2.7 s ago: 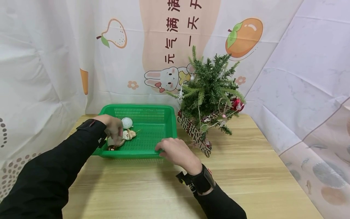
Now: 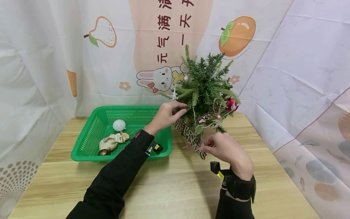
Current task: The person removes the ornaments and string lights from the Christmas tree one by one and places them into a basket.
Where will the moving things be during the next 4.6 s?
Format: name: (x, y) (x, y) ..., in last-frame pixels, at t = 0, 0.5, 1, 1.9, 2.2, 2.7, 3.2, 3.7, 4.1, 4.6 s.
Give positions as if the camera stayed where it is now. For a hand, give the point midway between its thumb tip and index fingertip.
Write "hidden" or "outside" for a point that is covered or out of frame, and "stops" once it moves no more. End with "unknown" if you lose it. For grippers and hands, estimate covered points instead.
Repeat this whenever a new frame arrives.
wooden Merry Christmas sign with red accents: (190, 136) (192, 134) (192, 133) (187, 132) (180, 132) (164, 131) (154, 128) (153, 126) (150, 125) (146, 127)
left hand: (190, 109) (190, 107) (187, 107) (181, 116) (173, 117) (162, 118) (154, 123) (151, 120) (148, 116) (145, 121)
right hand: (207, 153) (209, 146) (212, 143) (211, 145) (203, 142) (184, 137) (175, 133) (172, 131) (171, 131) (158, 153)

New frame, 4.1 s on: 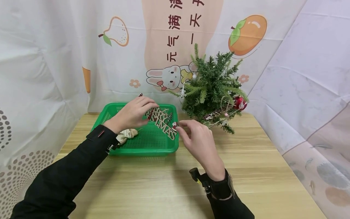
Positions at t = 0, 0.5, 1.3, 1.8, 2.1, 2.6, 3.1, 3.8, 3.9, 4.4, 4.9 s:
wooden Merry Christmas sign with red accents: (159, 119) (155, 122) (154, 131) (154, 134) (153, 136) (153, 136) (153, 136) (153, 137) (150, 134) stops
left hand: (156, 113) (153, 118) (152, 127) (152, 131) (152, 133) (151, 134) (151, 134) (153, 133) (154, 132) (170, 117) (190, 120)
right hand: (179, 127) (165, 148) (168, 155) (168, 153) (168, 154) (168, 154) (168, 154) (167, 155) (167, 154) (181, 139) (221, 111)

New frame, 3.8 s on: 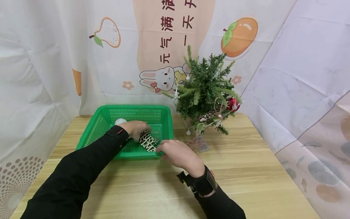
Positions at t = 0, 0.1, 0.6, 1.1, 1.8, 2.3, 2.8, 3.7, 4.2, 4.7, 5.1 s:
wooden lettering ornament with pink accents: (209, 116) (209, 116) (209, 116) (209, 116) (209, 116) (209, 115) (210, 114) (211, 112) (213, 108) stops
left hand: (147, 136) (148, 134) (164, 119) (184, 122) (204, 120) (206, 121) (206, 121) (205, 117) (205, 111) stops
right hand: (162, 158) (162, 157) (175, 141) (215, 113) (224, 109) (223, 108) (222, 107) (226, 106) (229, 99) (234, 97) (228, 97)

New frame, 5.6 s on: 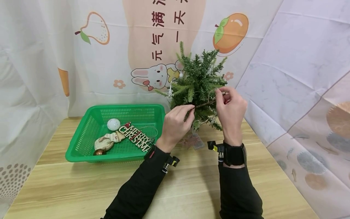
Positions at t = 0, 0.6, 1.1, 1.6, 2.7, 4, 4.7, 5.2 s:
wooden lettering ornament with pink accents: (205, 105) (201, 106) (194, 108) (185, 111) (155, 116) (142, 121) (144, 124) (144, 127)
left hand: (197, 109) (192, 110) (183, 112) (173, 115) (149, 118) (141, 120) (141, 123) (138, 132)
right hand: (222, 90) (220, 97) (213, 104) (204, 109) (178, 121) (157, 156) stops

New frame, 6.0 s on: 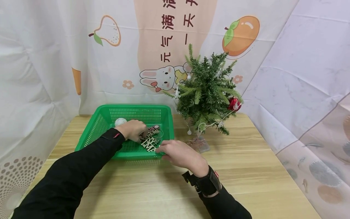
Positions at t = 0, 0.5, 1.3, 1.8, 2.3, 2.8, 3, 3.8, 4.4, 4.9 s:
left hand: (145, 140) (144, 142) (146, 139) (155, 129) (168, 124) (185, 133) (192, 137) (198, 141) stops
right hand: (162, 158) (162, 158) (162, 158) (168, 152) (185, 139) (210, 129) stops

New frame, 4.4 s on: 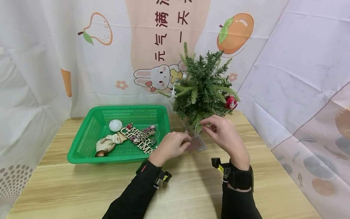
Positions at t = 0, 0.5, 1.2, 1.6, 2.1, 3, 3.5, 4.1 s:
pink glitter star ornament: (193, 143) (193, 144) (193, 143) (189, 143) (181, 140) (171, 135) (159, 132) (148, 124)
left hand: (194, 143) (194, 142) (192, 139) (189, 138) (182, 134) (172, 130) (159, 125) (144, 114)
right hand: (205, 127) (206, 127) (208, 125) (206, 129) (200, 132) (186, 131) (181, 131) (163, 153)

